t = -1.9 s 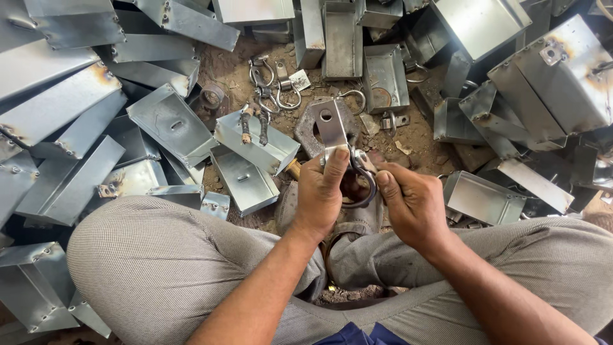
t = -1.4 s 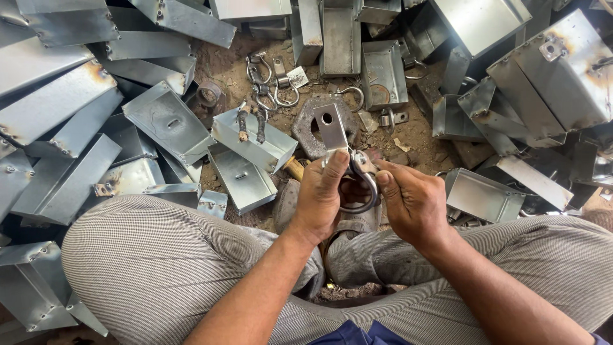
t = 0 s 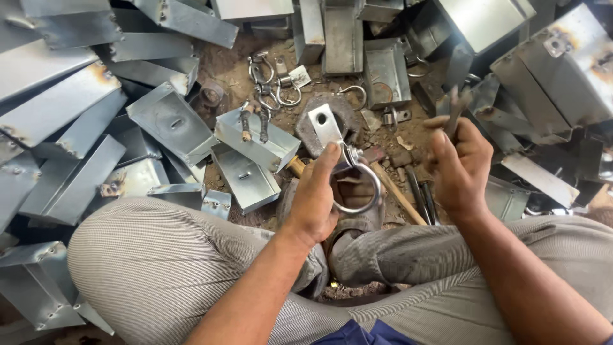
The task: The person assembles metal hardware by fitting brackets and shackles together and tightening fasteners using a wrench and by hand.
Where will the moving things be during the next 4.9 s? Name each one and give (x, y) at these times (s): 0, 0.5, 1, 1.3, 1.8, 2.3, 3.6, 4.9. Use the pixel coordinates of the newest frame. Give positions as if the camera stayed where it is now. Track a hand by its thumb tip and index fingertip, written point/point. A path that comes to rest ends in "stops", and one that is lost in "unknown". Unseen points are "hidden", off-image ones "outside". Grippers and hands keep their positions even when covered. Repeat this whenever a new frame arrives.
open-ended steel wrench: (452, 120) (412, 156) (435, 135) (371, 157) (448, 136) (382, 165) (399, 150) (396, 150)
left hand: (332, 146)/(363, 163) (329, 142)/(342, 127) (319, 140)/(346, 133) (293, 134)/(345, 135) (302, 133)/(343, 138) (305, 134)/(327, 165) (357, 154)/(361, 135) (306, 140)/(342, 137)
right hand: (439, 135)/(429, 132) (408, 155)/(395, 137) (433, 176)/(425, 152) (399, 183)/(395, 166) (429, 171)/(428, 163) (357, 198)/(359, 188) (389, 164)/(384, 172) (396, 170)/(386, 171)

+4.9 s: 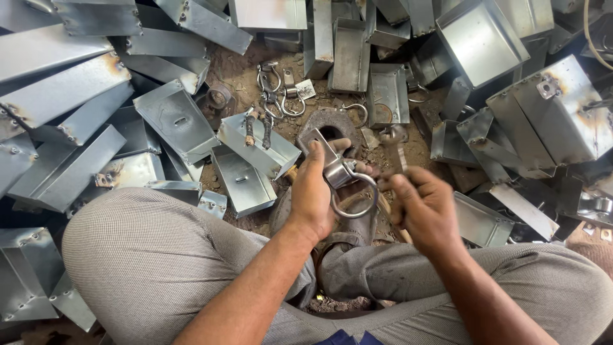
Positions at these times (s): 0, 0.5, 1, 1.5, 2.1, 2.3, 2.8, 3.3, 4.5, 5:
open-ended steel wrench: (398, 161) (411, 163) (424, 165) (405, 166) (420, 164) (413, 166) (418, 166) (412, 166) (407, 159) (371, 181)
steel shackle with plain bracket: (340, 173) (335, 168) (353, 169) (369, 173) (380, 178) (366, 172) (370, 175) (374, 175) (350, 162) (335, 156)
left hand: (313, 144)/(348, 144) (295, 140)/(336, 143) (349, 153)/(355, 140) (384, 178)/(385, 141) (394, 186)/(371, 147) (358, 152)/(364, 169) (353, 149)/(376, 170) (371, 183)/(393, 161) (341, 151)/(357, 161) (294, 142)/(344, 154)
right hand: (398, 180)/(387, 181) (438, 219)/(427, 208) (409, 184)/(402, 178) (392, 185)/(380, 193) (407, 178)/(392, 189) (402, 183)/(387, 193) (399, 185)/(384, 193) (403, 182)/(388, 190) (399, 178)/(388, 173) (409, 212)/(402, 208)

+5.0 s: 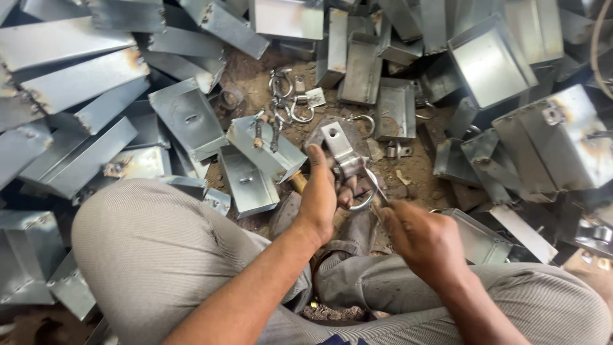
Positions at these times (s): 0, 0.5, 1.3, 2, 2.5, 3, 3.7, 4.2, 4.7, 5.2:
open-ended steel wrench: (380, 192) (472, 174) (415, 183) (410, 194) (388, 187) (370, 202) (365, 211) (368, 212) (374, 211) (388, 190)
steel shackle with plain bracket: (348, 165) (352, 164) (372, 183) (363, 180) (345, 175) (337, 167) (339, 174) (341, 181) (348, 185) (359, 183)
left hand: (309, 149)/(356, 164) (337, 153)/(358, 164) (383, 180)/(390, 167) (362, 163)/(366, 185) (339, 150)/(357, 176) (330, 148)/(351, 174) (331, 153)/(354, 175) (329, 152)/(352, 183) (346, 152)/(359, 185) (359, 160)/(365, 176)
right hand: (416, 224)/(409, 220) (428, 199)/(421, 198) (387, 203)/(382, 199) (378, 214)/(374, 204) (392, 203)/(378, 199) (378, 221)/(369, 211) (373, 228)/(372, 251) (378, 229)/(387, 251) (384, 227)/(396, 243) (399, 201)/(401, 223)

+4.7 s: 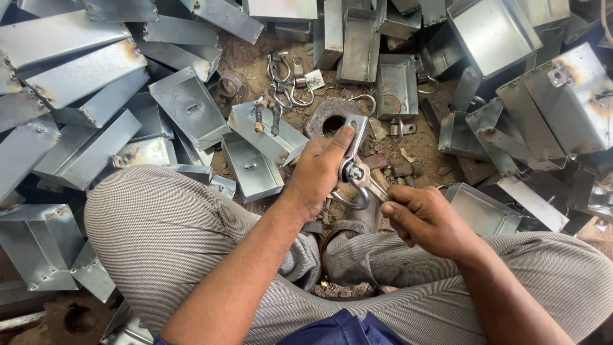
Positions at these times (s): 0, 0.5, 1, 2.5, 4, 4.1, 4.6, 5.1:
open-ended steel wrench: (375, 189) (391, 168) (401, 166) (420, 160) (362, 76) (390, 76) (462, 131) (406, 133)
steel shackle with plain bracket: (351, 165) (362, 164) (360, 158) (371, 166) (292, 67) stops
left hand: (345, 129)/(359, 162) (359, 137)/(365, 154) (371, 151)/(376, 136) (343, 140)/(360, 146) (380, 252)/(373, 232) (378, 248)/(374, 225) (373, 255)/(371, 229) (375, 251)/(376, 227)
right hand: (386, 204)/(398, 220) (402, 179)/(405, 201) (393, 185)/(386, 189) (407, 175)/(395, 185) (363, 94)/(351, 95) (388, 96)/(375, 98) (459, 145)/(460, 146) (394, 142)/(395, 137)

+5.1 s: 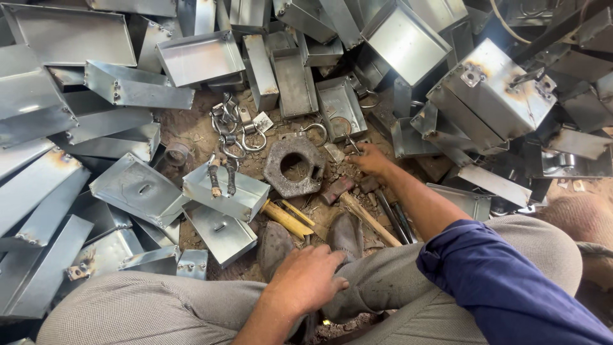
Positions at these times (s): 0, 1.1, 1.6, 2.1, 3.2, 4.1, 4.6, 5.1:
open-ended steel wrench: (354, 147) (372, 175) (371, 184) (368, 186) (357, 188) (340, 198) (316, 212) (320, 218)
steel shackle with heat-stained bracket: (352, 149) (320, 171) (321, 165) (306, 169) (324, 171) (290, 192) (283, 187) (286, 189)
left hand: (346, 286)/(342, 258) (289, 202)/(324, 189) (303, 197)/(318, 199) (284, 205)/(303, 205) (299, 208)/(318, 208) (249, 208)/(270, 229) (242, 206)/(266, 228) (249, 202)/(267, 228)
right hand: (346, 158)/(346, 153) (355, 190)/(348, 171) (352, 199)/(347, 180) (360, 199)/(347, 181) (343, 205)/(336, 198) (342, 218)/(325, 200) (328, 235)/(317, 219) (328, 239)/(317, 214)

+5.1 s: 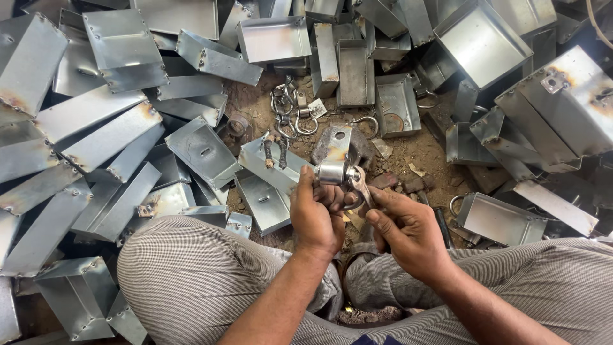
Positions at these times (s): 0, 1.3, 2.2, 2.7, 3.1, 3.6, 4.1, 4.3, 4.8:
open-ended steel wrench: (367, 195) (362, 212) (365, 218) (374, 208) (385, 201) (383, 203) (386, 203) (388, 204) (390, 210)
steel shackle with heat-stained bracket: (334, 167) (334, 177) (336, 181) (340, 178) (350, 177) (353, 178) (354, 180) (360, 187) (362, 192)
left hand: (302, 168)/(315, 195) (309, 176)/(329, 190) (316, 170)/(335, 179) (317, 175)/(330, 184) (320, 174)/(321, 196) (322, 170)/(321, 195) (327, 170)/(329, 190) (329, 173)/(330, 192) (325, 166)/(337, 194)
right hand: (371, 215)/(363, 191) (370, 228)/(365, 198) (373, 225)/(375, 252) (386, 214)/(396, 233) (390, 210)/(406, 217) (387, 212)/(405, 219) (398, 212)/(398, 210) (412, 209)/(413, 199) (411, 215)/(408, 201)

